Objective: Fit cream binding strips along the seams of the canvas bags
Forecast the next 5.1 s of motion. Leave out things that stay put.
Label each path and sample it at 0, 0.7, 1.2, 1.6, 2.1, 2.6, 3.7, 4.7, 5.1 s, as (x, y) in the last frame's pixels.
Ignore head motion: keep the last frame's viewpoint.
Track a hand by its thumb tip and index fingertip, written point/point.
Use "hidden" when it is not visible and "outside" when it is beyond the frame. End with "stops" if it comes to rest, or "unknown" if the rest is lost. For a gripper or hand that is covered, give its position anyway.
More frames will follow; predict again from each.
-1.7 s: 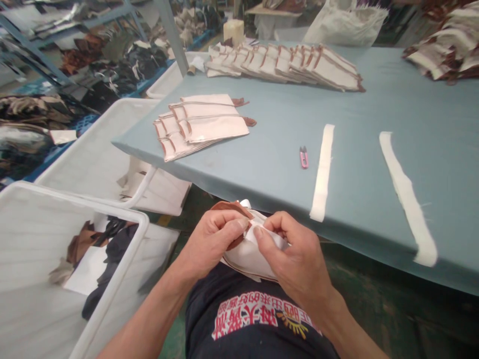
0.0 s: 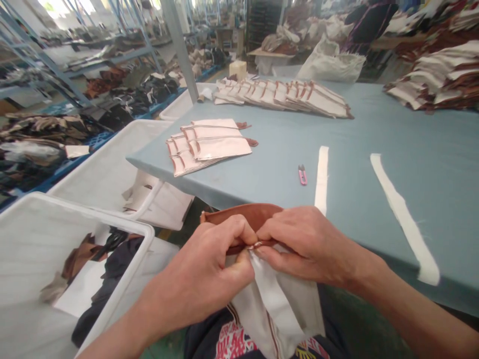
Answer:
cream canvas bag with brown lining: (266, 284) (265, 283) (277, 284) (270, 294) (269, 297) (259, 277) (235, 252) (250, 253) (241, 254)
cream binding strip: (275, 297) (269, 298) (283, 296) (276, 308) (272, 316) (262, 308) (256, 247) (289, 276) (304, 289)
left hand: (238, 255)/(250, 259) (244, 257)/(264, 260) (254, 251)/(266, 246) (261, 254)/(240, 262) (273, 251)/(240, 264) (259, 253)/(234, 262) (255, 232)/(240, 253) (253, 258)/(257, 267) (266, 284)/(266, 294)
right hand: (259, 241)/(264, 251) (264, 255)/(267, 259) (274, 249)/(280, 256) (274, 252)/(276, 259) (265, 258)/(275, 267) (269, 247)/(290, 265) (252, 249)/(264, 263) unknown

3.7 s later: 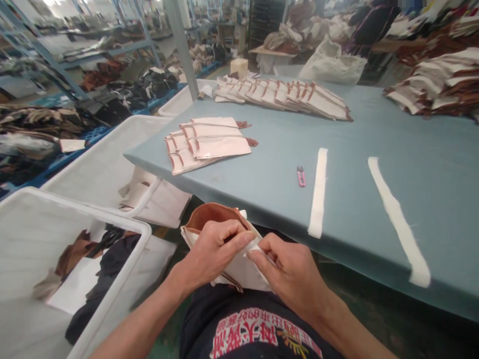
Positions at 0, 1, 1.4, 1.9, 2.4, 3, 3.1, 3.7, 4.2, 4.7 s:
cream canvas bag with brown lining: (234, 254) (249, 254) (239, 256) (237, 263) (228, 273) (249, 253) (266, 262) (277, 283) (281, 268) (277, 257)
cream binding strip: (254, 249) (287, 278) (301, 292) (286, 286) (234, 328) (281, 265) (295, 250) (292, 231) (302, 233) (300, 224)
left hand: (254, 235)/(239, 255) (251, 260)/(255, 269) (264, 286)/(263, 296) (239, 293)/(235, 304) (251, 343)/(248, 352) (279, 293)/(276, 284) (269, 288)/(267, 251) (279, 261)/(278, 285) (291, 276)/(279, 292) (302, 267)/(284, 280)

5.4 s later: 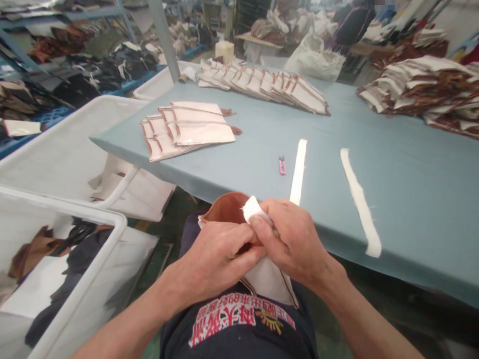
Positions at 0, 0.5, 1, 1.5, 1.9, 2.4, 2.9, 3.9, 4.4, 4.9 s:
cream canvas bag with brown lining: (254, 259) (255, 261) (252, 256) (251, 245) (238, 255) (225, 257) (224, 252) (232, 278) (246, 269) (243, 269)
cream binding strip: (254, 210) (276, 190) (266, 189) (259, 185) (242, 196) (263, 187) (249, 224) (249, 227) (253, 226) (257, 226)
left hand: (258, 242)/(247, 259) (241, 241)/(241, 256) (247, 236)/(244, 242) (239, 231)/(242, 243) (235, 234)/(238, 248) (232, 236)/(241, 245) (233, 236)/(243, 245) (227, 238)/(238, 242) (233, 238)/(243, 237) (236, 230)/(239, 244)
right hand: (256, 213)/(261, 231) (274, 186)/(282, 208) (262, 186)/(269, 203) (255, 187)/(259, 201) (238, 201)/(247, 215) (253, 192)/(261, 208) (237, 230)/(242, 238) (240, 242)/(247, 245) unknown

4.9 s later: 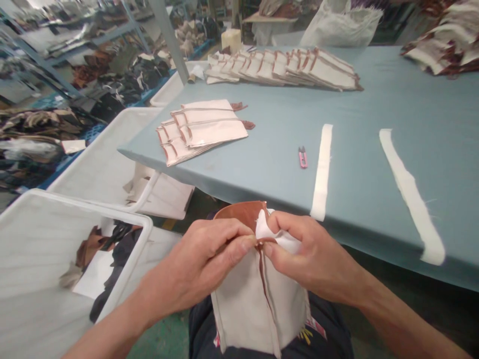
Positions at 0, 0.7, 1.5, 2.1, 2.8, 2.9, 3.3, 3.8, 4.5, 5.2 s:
cream canvas bag with brown lining: (258, 284) (241, 303) (222, 279) (243, 270) (268, 256) (268, 259) (260, 256) (259, 280) (240, 287) (242, 279)
cream binding strip: (273, 233) (260, 249) (246, 214) (263, 202) (273, 223) (273, 225) (275, 227) (279, 231) (261, 259) (252, 246)
left hand: (248, 240)/(252, 254) (247, 262)/(231, 265) (209, 253)/(209, 261) (240, 227)/(231, 239) (259, 233)/(263, 250) (264, 234)/(262, 250) (258, 225)/(256, 247) (251, 231)/(251, 255) (241, 242)/(246, 264) (242, 249)/(247, 272)
right hand: (268, 247)/(276, 251) (241, 255)/(254, 263) (232, 214)/(242, 221) (251, 191)/(253, 200) (255, 225)/(270, 240) (256, 228)/(270, 241) (263, 236)/(265, 239) (274, 230)/(279, 253) (249, 255)/(273, 282) (252, 255)/(254, 265)

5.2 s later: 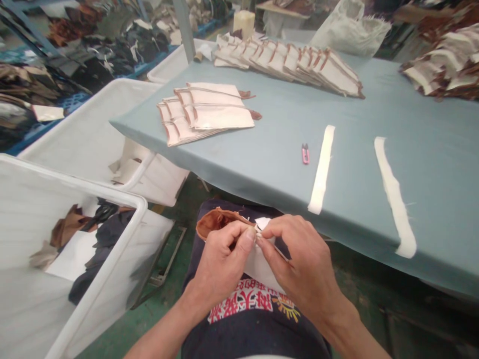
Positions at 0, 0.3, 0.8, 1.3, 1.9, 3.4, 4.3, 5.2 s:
cream canvas bag with brown lining: (251, 257) (254, 254) (261, 251) (261, 255) (264, 260) (256, 257) (253, 240) (260, 237)
cream binding strip: (262, 227) (269, 237) (265, 235) (262, 234) (271, 248) (258, 242) (272, 239) (275, 242)
left hand: (253, 230)/(255, 252) (256, 225)/(263, 245) (262, 220)/(250, 247) (259, 222)/(247, 245) (261, 242)/(262, 246) (252, 221)/(250, 235) (248, 212)/(246, 225) (264, 205)/(260, 219)
right hand: (262, 235)/(264, 245) (279, 241)/(284, 251) (267, 228)/(272, 240) (264, 228)/(269, 238) (262, 232)/(269, 241) (266, 254)/(265, 253) (292, 258)/(288, 263) (297, 289)/(289, 282)

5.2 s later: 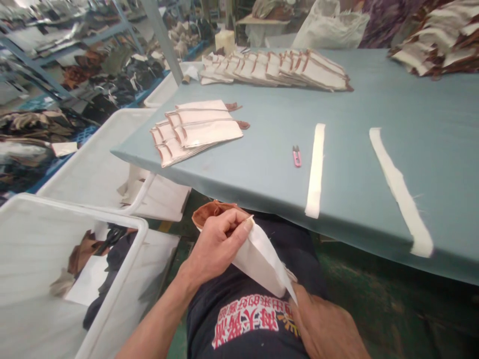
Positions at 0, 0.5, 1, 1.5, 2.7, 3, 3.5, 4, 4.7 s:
cream canvas bag with brown lining: (247, 254) (267, 275) (257, 275) (253, 279) (243, 283) (242, 279) (250, 281) (261, 288) (248, 284)
cream binding strip: (271, 255) (282, 287) (257, 291) (245, 289) (230, 295) (235, 289) (251, 286) (257, 299) (248, 294)
left hand: (249, 221)/(248, 235) (256, 234)/(270, 240) (235, 244)/(254, 248) (229, 241)/(238, 247) (221, 246)/(219, 252) (228, 244)/(225, 247) (240, 238)/(235, 242) (244, 251)/(239, 257) (237, 242)/(244, 248)
right hand: (303, 304)/(294, 296) (286, 232)/(273, 206) (265, 247)/(279, 245) (248, 236)/(263, 246) (239, 238)/(255, 244) (238, 237)/(256, 242) (247, 228)/(268, 234) (253, 248)/(281, 249) (246, 235)/(269, 246)

